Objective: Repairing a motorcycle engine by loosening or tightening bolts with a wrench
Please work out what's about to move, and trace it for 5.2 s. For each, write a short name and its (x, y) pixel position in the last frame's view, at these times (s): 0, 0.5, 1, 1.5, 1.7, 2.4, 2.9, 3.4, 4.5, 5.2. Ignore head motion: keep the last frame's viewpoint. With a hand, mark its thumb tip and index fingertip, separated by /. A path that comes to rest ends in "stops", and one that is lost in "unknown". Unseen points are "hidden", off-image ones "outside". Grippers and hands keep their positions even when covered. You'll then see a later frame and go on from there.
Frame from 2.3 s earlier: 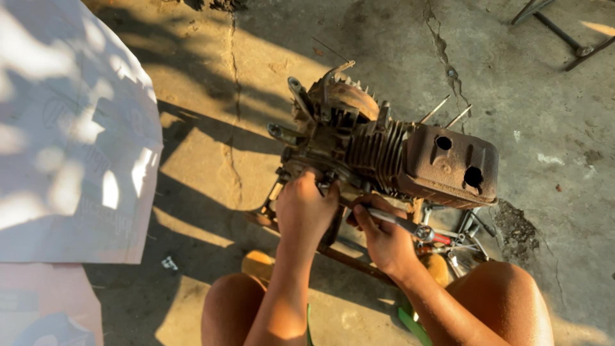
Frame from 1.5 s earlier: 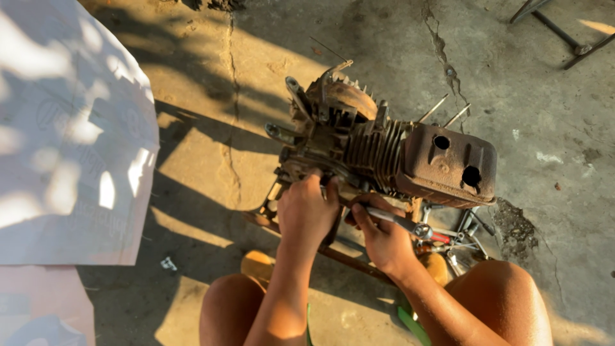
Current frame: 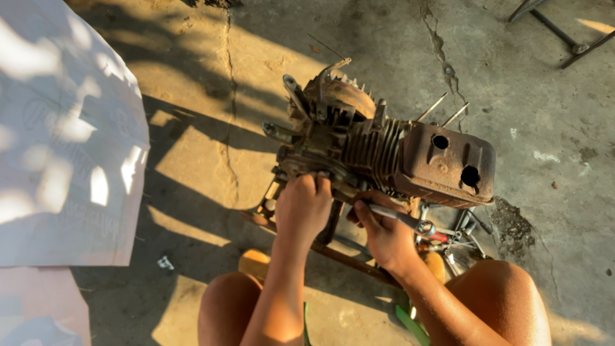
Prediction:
silver offset ring wrench: (388, 213) (388, 212) (388, 212) (390, 213) (387, 215) (340, 187) (329, 178) (325, 185) (336, 193) (331, 191)
left hand: (326, 181)/(319, 200) (326, 178)/(319, 199) (331, 186)/(315, 207) (314, 177)/(309, 197) (309, 178)/(305, 187) (305, 163)/(305, 165) (306, 160)/(303, 162) (289, 161)/(288, 162) (293, 168)/(291, 178) (297, 172)/(301, 181)
right hand: (359, 203)/(353, 201) (359, 202)/(354, 201) (359, 201)/(353, 202) (360, 202)/(354, 201) (359, 204)/(352, 204) (343, 174)/(334, 173) (335, 176)/(321, 176) (337, 180)/(321, 185) (345, 207)/(348, 220) (320, 208)/(335, 224)

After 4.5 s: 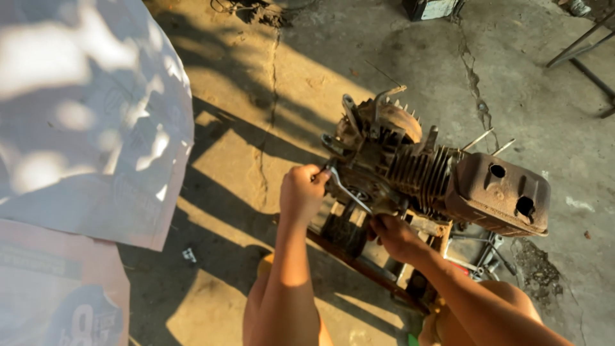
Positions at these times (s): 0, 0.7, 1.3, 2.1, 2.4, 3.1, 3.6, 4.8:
left hand: (327, 176)/(323, 186) (330, 181)/(332, 190) (366, 209)/(351, 214) (328, 176)/(326, 176) (324, 174)/(324, 172) (326, 173)/(324, 172) (332, 168)/(331, 172) (330, 171)/(330, 180)
right hand: (369, 221)/(370, 234) (347, 218)/(360, 236) (357, 212)/(361, 220) (356, 201)/(360, 226) (351, 199)/(361, 225) (340, 214)/(361, 217) (348, 218)/(368, 211) (359, 212)/(362, 216)

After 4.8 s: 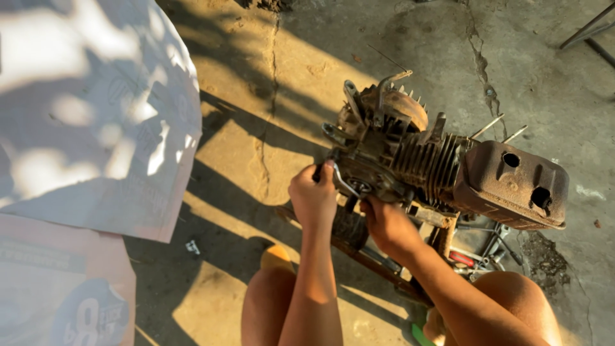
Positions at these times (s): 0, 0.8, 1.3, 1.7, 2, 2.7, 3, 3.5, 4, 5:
silver offset ring wrench: (357, 196) (361, 191) (364, 195) (358, 198) (360, 196) (362, 197) (359, 208) (362, 205) (370, 195) (370, 192)
left hand: (331, 165)/(331, 175) (328, 164)/(329, 176) (332, 167)/(328, 175) (336, 170)/(332, 170) (335, 167)/(332, 169) (318, 169)/(321, 171) (328, 170)/(322, 173) (339, 175)/(337, 187) (351, 177)/(345, 182) (340, 170)/(336, 174)
right hand: (361, 207)/(363, 210) (352, 210)/(366, 209) (359, 206)/(370, 217) (355, 206)/(357, 211) (356, 205)/(363, 216) (384, 218)/(379, 201) (369, 226)/(363, 214) (364, 216)/(363, 222) (376, 210)/(377, 219) (383, 209)/(380, 204)

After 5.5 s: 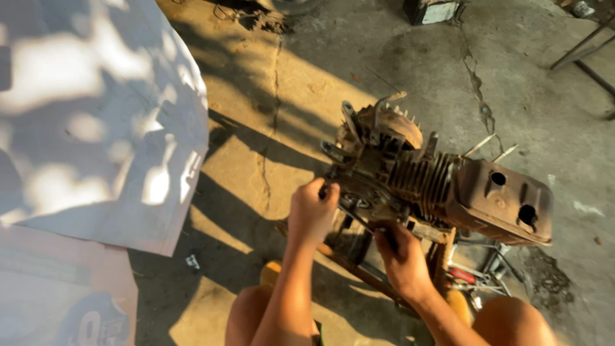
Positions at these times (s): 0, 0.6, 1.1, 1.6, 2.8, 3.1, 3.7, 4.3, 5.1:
silver offset ring wrench: (361, 221) (362, 232) (361, 213) (357, 222) (366, 202) (384, 237) (369, 242) (383, 223) (370, 208)
left hand: (334, 185)/(326, 201) (333, 186)/(322, 205) (330, 199)/(332, 209) (328, 192)/(326, 202) (332, 188)/(338, 199) (334, 190)/(330, 199) (330, 187)/(321, 182) (326, 180)/(327, 185) (320, 178)/(328, 193)
right hand: (377, 239)/(371, 228) (375, 246)/(370, 242) (382, 229)/(376, 236) (375, 234)/(374, 245) (381, 231)/(384, 216) (425, 236)/(410, 230) (381, 224)/(374, 222) (412, 232)/(397, 227) (406, 223)/(400, 222)

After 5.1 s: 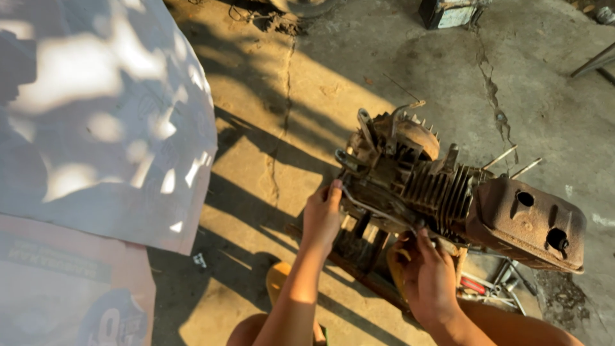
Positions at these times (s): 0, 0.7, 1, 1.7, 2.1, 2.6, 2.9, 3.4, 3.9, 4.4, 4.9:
silver offset ring wrench: (386, 216) (377, 232) (387, 228) (390, 255) (424, 262) (429, 265) (427, 264) (426, 269) (429, 260) (432, 263) (425, 261)
left hand: (337, 185)/(344, 200) (345, 187)/(333, 215) (340, 188)/(342, 203) (371, 211)/(356, 226) (403, 234)/(391, 241) (406, 238)/(393, 241) (404, 238)/(387, 237) (394, 238)/(383, 234) (405, 238)/(393, 235) (404, 239)/(392, 236) (398, 225)/(387, 202)
right hand: (423, 234)/(417, 232) (392, 247)/(385, 250) (406, 245)/(399, 252) (399, 277)/(397, 276) (428, 278)/(427, 283) (430, 276)/(431, 283) (424, 274)/(426, 282) (429, 274)/(427, 279) (424, 260)/(427, 276) (433, 268)/(442, 295) (436, 283)/(444, 283)

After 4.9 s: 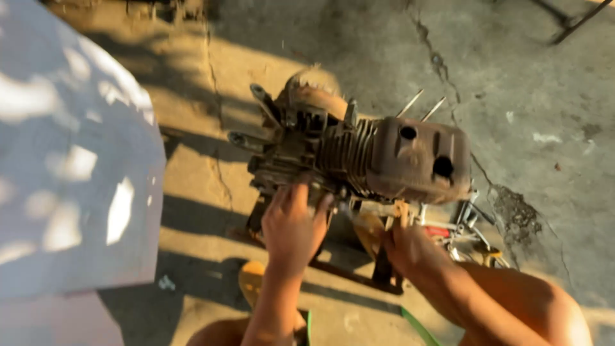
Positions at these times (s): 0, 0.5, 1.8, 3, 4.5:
left hand: (333, 202)/(314, 182) (323, 195)/(298, 171) (415, 275)/(420, 266) (436, 258)/(428, 240) (435, 261)/(420, 264)
right hand: (390, 245)/(399, 243) (380, 252)/(394, 254) (385, 223)/(398, 241) (391, 221)/(395, 206) (379, 222)/(392, 241)

